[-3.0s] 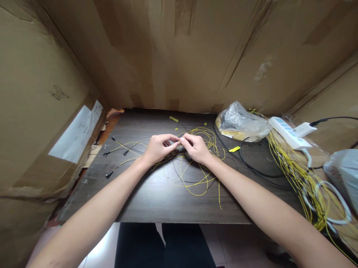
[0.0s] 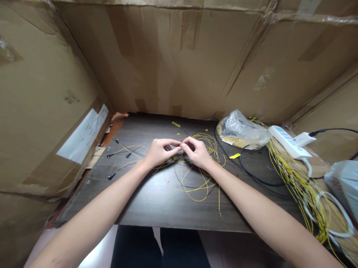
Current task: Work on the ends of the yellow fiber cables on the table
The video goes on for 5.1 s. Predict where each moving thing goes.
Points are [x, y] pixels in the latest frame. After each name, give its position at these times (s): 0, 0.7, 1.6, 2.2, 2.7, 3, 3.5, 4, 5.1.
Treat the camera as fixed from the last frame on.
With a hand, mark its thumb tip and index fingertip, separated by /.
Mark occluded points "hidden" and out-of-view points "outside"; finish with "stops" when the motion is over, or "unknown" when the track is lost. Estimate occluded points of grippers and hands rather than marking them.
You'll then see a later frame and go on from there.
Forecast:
right hand: [182, 145]/[182, 148] [181, 144]/[183, 152] [182, 143]/[187, 153] [182, 144]/[185, 152] [182, 144]/[183, 151] [181, 146]/[182, 149] [181, 147]/[182, 149] [181, 144]/[183, 151] [182, 146]/[182, 148]

